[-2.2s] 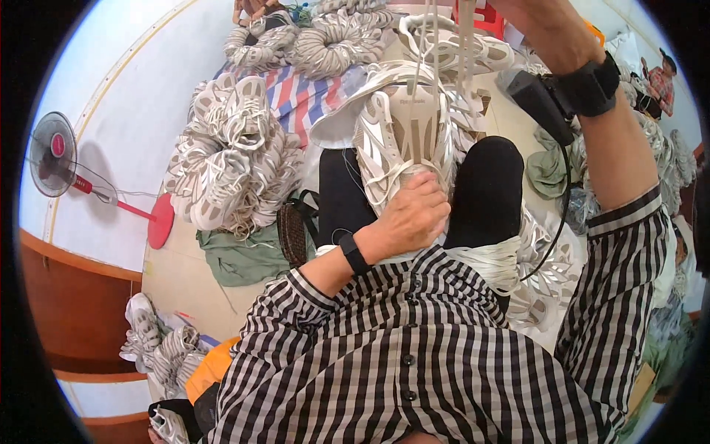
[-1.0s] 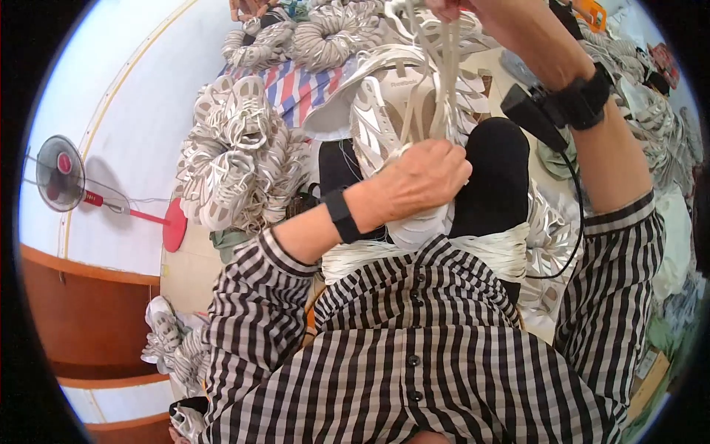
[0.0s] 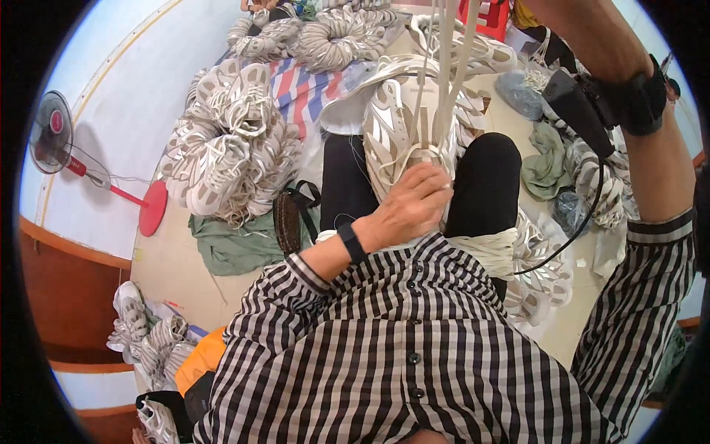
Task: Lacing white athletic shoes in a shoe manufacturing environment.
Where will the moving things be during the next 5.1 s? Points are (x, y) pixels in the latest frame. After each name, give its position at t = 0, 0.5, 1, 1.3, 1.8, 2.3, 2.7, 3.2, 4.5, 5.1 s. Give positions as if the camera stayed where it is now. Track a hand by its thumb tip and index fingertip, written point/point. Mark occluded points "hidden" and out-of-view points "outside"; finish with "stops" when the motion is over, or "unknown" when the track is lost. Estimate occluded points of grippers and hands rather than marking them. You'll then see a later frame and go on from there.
white shoelace: (433, 111) (428, 136) (426, 135) (432, 138) (439, 124) (441, 130) (442, 127) (475, 84) (429, 140) (418, 139)
left hand: (435, 209)/(448, 194) (379, 187)/(389, 175) (366, 123)/(370, 114) (391, 193)/(394, 174) (438, 197)/(443, 191) (439, 198)/(436, 195) (438, 196)/(436, 194) (402, 109)/(406, 99) (174, 78)/(182, 69) (279, 172)/(284, 165)
right hand: outside outside outside outside outside (484, 140)/(482, 159) (468, 145)/(467, 166) unknown

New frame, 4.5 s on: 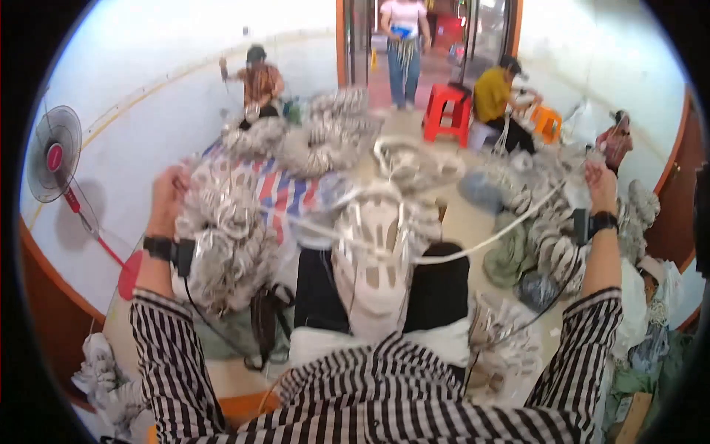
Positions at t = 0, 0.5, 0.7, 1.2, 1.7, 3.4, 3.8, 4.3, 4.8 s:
left hand: (179, 169)/(186, 163) (260, 275)/(264, 269) (317, 269)/(321, 255) (334, 227)/(333, 226) (351, 236)/(353, 220) (367, 241)/(371, 236) (371, 240)/(371, 233) (373, 241)/(373, 233) (364, 249)/(363, 247)
right hand: (597, 160)/(591, 158) (491, 243)/(498, 244) (439, 266)/(435, 251) (436, 206)/(437, 205) (403, 258)/(398, 249) (406, 268)/(400, 261) (403, 259)/(400, 251) (411, 262)/(412, 250) (403, 265)/(408, 262)

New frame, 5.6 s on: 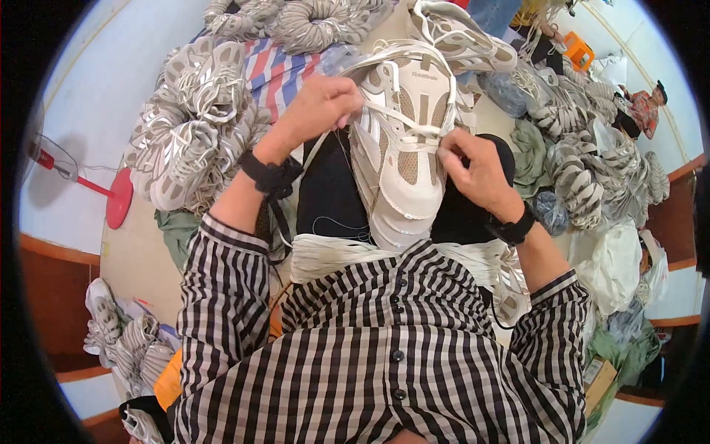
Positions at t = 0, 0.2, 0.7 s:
right hand: (445, 151)/(449, 148) (454, 133)/(456, 125) (455, 127)/(454, 129)

